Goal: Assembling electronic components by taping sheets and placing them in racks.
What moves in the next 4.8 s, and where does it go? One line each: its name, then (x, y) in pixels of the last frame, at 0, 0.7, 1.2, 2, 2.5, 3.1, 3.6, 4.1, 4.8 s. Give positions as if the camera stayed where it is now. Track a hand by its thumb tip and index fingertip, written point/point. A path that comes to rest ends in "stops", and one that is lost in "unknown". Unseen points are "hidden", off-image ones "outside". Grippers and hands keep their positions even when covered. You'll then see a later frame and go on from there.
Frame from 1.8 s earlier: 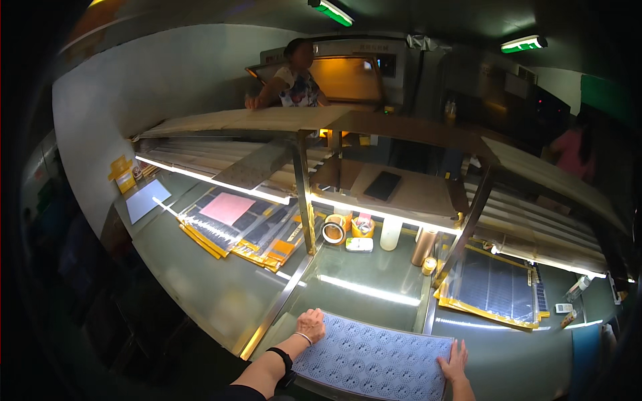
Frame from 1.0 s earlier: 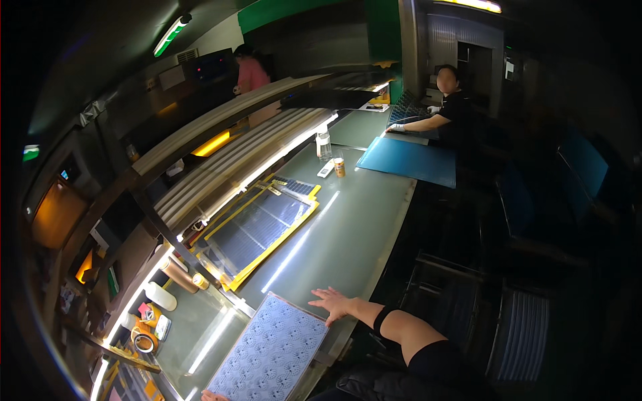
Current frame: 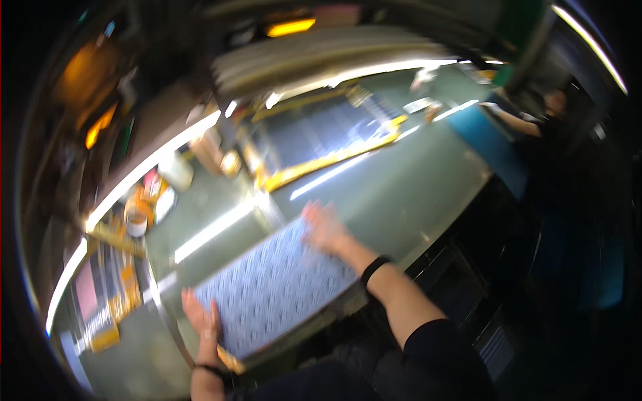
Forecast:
pale blue panel with patterned film attached: (273, 286) (273, 286) (273, 286) (273, 286) (273, 286) (271, 326) (198, 332) hidden hidden
left hand: (212, 301)/(190, 289) (242, 362)/(217, 348) (227, 358)/(213, 345) (231, 356)/(219, 345) (222, 351)/(210, 341) (237, 378)/(232, 379) (167, 374)/(164, 363) (49, 297)/(44, 281) (68, 287)/(81, 282)
right hand: (303, 241)/(305, 215) (355, 274)/(358, 249) (377, 253)/(380, 239) (293, 303)/(288, 287) (349, 251)/(358, 229) (352, 292)/(347, 279) (392, 230)/(393, 216) (419, 242)/(424, 230) (380, 291)/(379, 278)

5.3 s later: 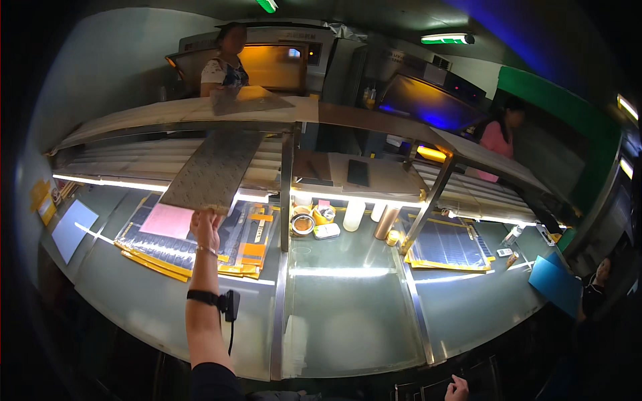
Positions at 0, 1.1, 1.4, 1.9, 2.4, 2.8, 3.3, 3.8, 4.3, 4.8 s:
pale blue copper-edged panel: (214, 168) (408, 350) (428, 354) (430, 357) (418, 359) (416, 370) (424, 372) (437, 370) (445, 367) outside
clear film with black circular patterns: (214, 168) (408, 350) (428, 354) (430, 357) (428, 358) (406, 345) (375, 325) (321, 327) (322, 321) (320, 327)
left hand: (210, 210)/(204, 206) (359, 392)/(356, 392) outside/(383, 392) (393, 396)/(385, 395) (395, 390)/(394, 390) (376, 320)/(375, 321) (319, 291)/(317, 294) (258, 354)/(260, 356) (276, 347)/(275, 343) (274, 349)/(272, 342)
right hand: (454, 383)/(455, 375) (403, 369)/(394, 367) (405, 376)/(397, 374) (415, 378)/(403, 377) (417, 376)/(414, 372) (425, 384)/(424, 384) (442, 382)/(441, 384) (451, 385)/(451, 380) (463, 381)/(464, 374) outside

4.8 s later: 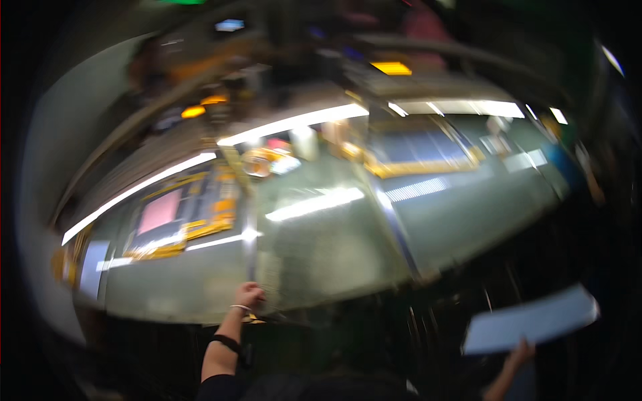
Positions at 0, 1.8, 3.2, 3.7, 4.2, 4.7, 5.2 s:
pale blue copper-edged panel: (532, 321) (498, 291) (496, 299) (499, 295) (498, 290) (485, 291) (479, 293)
clear film with black circular patterns: (296, 256) (289, 243) (293, 245) stops
right hand: (521, 342)/(529, 336) (492, 302)/(492, 301) (492, 308)/(492, 306) (494, 303)/(494, 302) (491, 299)/(491, 298) (481, 292)/(485, 297) (472, 295)/(473, 306)

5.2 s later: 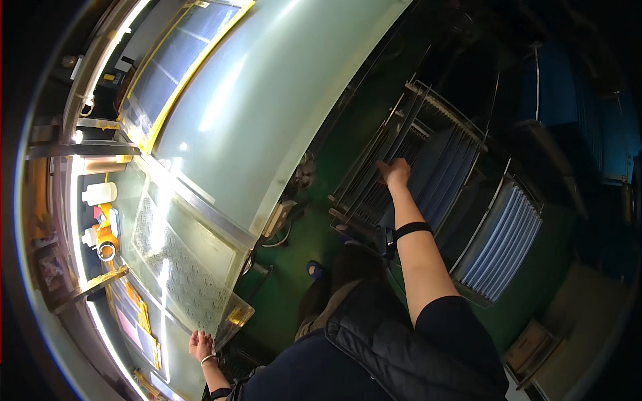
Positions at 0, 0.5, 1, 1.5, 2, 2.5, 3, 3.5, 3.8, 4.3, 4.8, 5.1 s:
clear film with black circular patterns: (181, 266) (182, 262) (186, 261) (185, 263) (182, 263) (179, 268) (186, 265) (181, 284) (181, 282) (187, 259) (197, 290) (188, 288)
pale blue copper-edged panel: hidden hidden hidden hidden hidden hidden hidden (416, 190) (425, 188) (483, 163) (320, 79) (311, 73)
plain silver-grey sheet: hidden hidden hidden hidden hidden hidden hidden hidden hidden (420, 133) (262, 67) (261, 64)
left hand: (200, 331)/(197, 329) (199, 327)/(196, 325) (201, 323)/(198, 321) (199, 325)/(197, 323) (197, 326)/(195, 325) (196, 329)/(193, 327) (200, 327)/(196, 325) (199, 337)/(194, 335) (198, 338)/(194, 337) (199, 323)/(196, 321) (212, 346)/(211, 344) (201, 354)/(199, 350)
right hand: (376, 162)/(388, 172) (390, 156)/(392, 158) (390, 156)/(397, 156) (377, 169)/(387, 171) (369, 172)/(380, 177) (415, 185)/(423, 185) (455, 162)/(451, 168) (421, 178)/(428, 182) (433, 181)/(435, 186) (527, 173)/(524, 170) (351, 73)/(353, 77) (345, 60)/(346, 64)

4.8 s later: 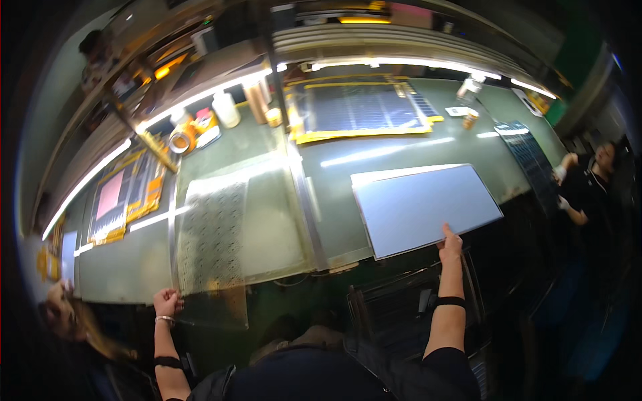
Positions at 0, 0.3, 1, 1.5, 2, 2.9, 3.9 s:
clear film with black circular patterns: (213, 251) (210, 241) (167, 249) (235, 254) (223, 250) (236, 209) (245, 227)
pale blue copper-edged panel: (426, 212) (426, 205) (265, 223) (261, 227) stops
plain silver-grey sheet: (401, 173) (403, 172) (417, 201) stops
left hand: (175, 294)/(176, 292) (161, 288)/(161, 284) (149, 273)/(154, 266) (190, 314)/(185, 303) (163, 287)/(162, 285) (161, 191)/(135, 170) (195, 264)/(196, 248)
right hand: (447, 222)/(445, 225) (452, 214)/(449, 216) (267, 239)/(265, 244) (312, 246)/(305, 250) (297, 260)/(301, 257) (330, 234)/(329, 221) (344, 219)/(347, 214)

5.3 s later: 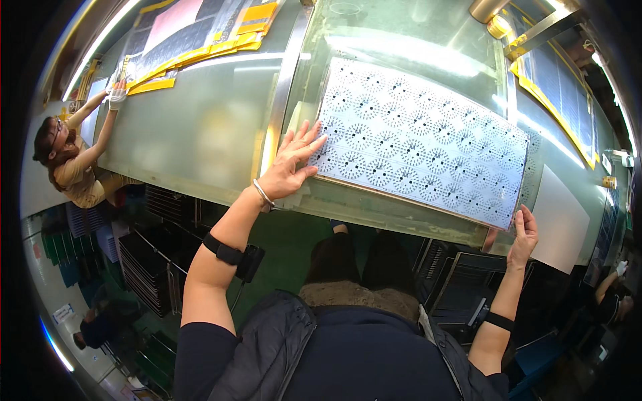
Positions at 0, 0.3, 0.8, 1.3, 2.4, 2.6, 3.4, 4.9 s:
clear film with black circular patterns: (426, 140) (430, 141) (437, 154) (445, 153) (438, 150) (431, 148) (433, 155) (417, 147)
left hand: (313, 170)/(330, 137) (317, 166)/(333, 132) (306, 174)/(323, 139) (307, 171)/(325, 137) (311, 171)/(317, 150) (351, 154)/(352, 133) (348, 92)/(347, 78) (323, 86)/(326, 72)
right hand: (520, 213)/(521, 206) (521, 218)/(524, 210) (521, 155)/(525, 142) (523, 155)/(526, 144) (518, 153)/(531, 143) (512, 153)/(524, 142) (511, 164)/(527, 150) (491, 227)/(520, 203)

